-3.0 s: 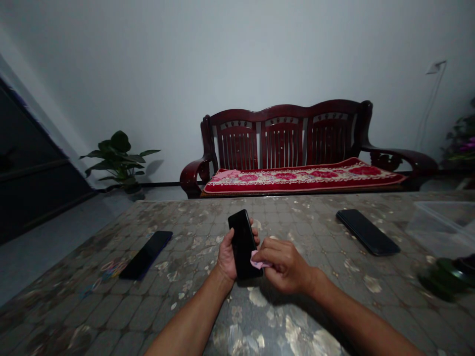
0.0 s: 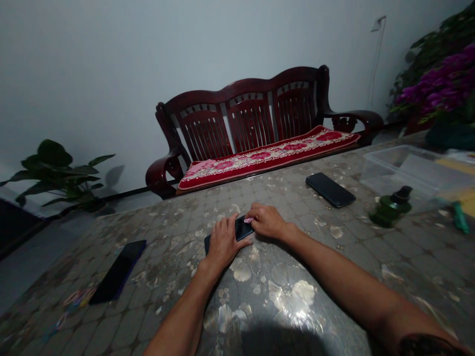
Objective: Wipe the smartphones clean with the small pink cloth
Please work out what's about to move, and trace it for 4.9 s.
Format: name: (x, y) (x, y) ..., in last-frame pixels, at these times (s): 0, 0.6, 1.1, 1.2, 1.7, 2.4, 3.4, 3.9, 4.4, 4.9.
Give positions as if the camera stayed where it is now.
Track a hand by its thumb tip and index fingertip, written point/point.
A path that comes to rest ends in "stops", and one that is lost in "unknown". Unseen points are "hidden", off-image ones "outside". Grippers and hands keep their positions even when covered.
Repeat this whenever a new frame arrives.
left hand: (249, 239)/(238, 214) (250, 239)/(239, 214) (250, 240)/(240, 216) (250, 241)/(240, 216) (249, 241)/(240, 216) (249, 241)/(239, 216) (249, 240)/(241, 220) (236, 248)/(230, 223) (230, 254)/(226, 230) (229, 252)/(227, 232)

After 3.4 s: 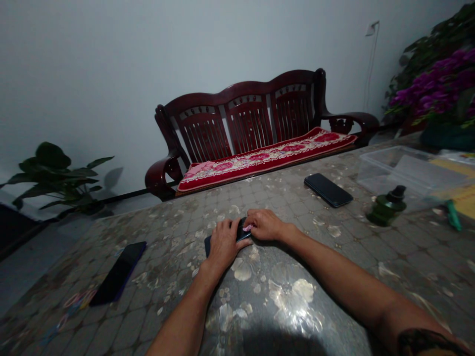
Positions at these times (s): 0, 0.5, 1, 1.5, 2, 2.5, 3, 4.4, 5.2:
small pink cloth: (247, 227) (247, 222) (248, 222) (245, 222) (248, 216) (250, 204) (250, 209) (247, 222) (240, 230)
left hand: (249, 240)/(240, 221) (236, 249)/(230, 223) (230, 254)/(226, 230) (230, 253)/(227, 233) (228, 251)/(231, 234) (223, 237)/(230, 231) (219, 229)/(225, 227) (235, 249)/(236, 230) (237, 249)/(235, 228)
right hand: (249, 228)/(244, 229) (252, 222)/(247, 223) (249, 224)/(247, 227) (248, 224)/(245, 226) (248, 217)/(244, 217) (246, 208)/(243, 205) (247, 214)/(243, 213) (249, 223)/(248, 224) (242, 230)/(239, 232)

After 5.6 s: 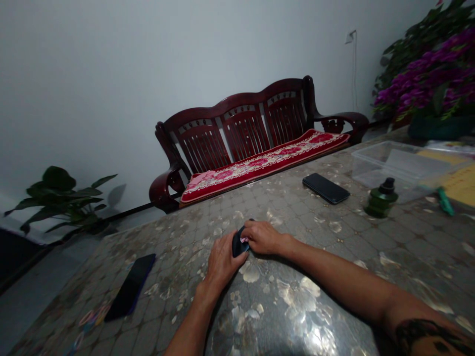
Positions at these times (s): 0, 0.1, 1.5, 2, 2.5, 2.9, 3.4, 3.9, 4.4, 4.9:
dark blue smartphone: (240, 243) (241, 244) (244, 245) (255, 241) (255, 240) (253, 241) (246, 240) (248, 234) (252, 246) (253, 246)
small pink cloth: (244, 239) (244, 238) (247, 233) (252, 226) (261, 210) (261, 209) (262, 209) (260, 214) (253, 222) (251, 223)
left hand: (243, 252)/(239, 231) (243, 252)/(238, 232) (241, 268)/(243, 241) (251, 264)/(248, 243) (247, 260)/(255, 223) (240, 259)/(262, 226) (235, 253)/(242, 226) (245, 255)/(237, 235) (245, 270)/(252, 241) (246, 270)/(253, 245)
right hand: (249, 238)/(243, 240) (249, 237)/(244, 239) (251, 233)/(245, 235) (249, 229)/(245, 230) (256, 212)/(255, 212) (256, 210)/(255, 211) (256, 210)/(255, 212) (259, 216)/(253, 215) (257, 224)/(253, 224) (256, 225)/(250, 227)

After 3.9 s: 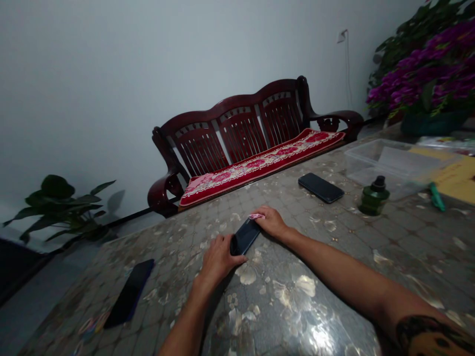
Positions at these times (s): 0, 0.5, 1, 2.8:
dark blue smartphone: (245, 236) (249, 248) (250, 248) (246, 235)
small pink cloth: (256, 216) (250, 224) (248, 225) (250, 213)
left hand: (243, 257)/(234, 238) (242, 272)/(248, 243) (243, 272)/(250, 247) (240, 250)/(248, 233)
right hand: (255, 218)/(250, 217) (254, 225)/(250, 226) (252, 227)/(247, 229) (254, 215)/(246, 214)

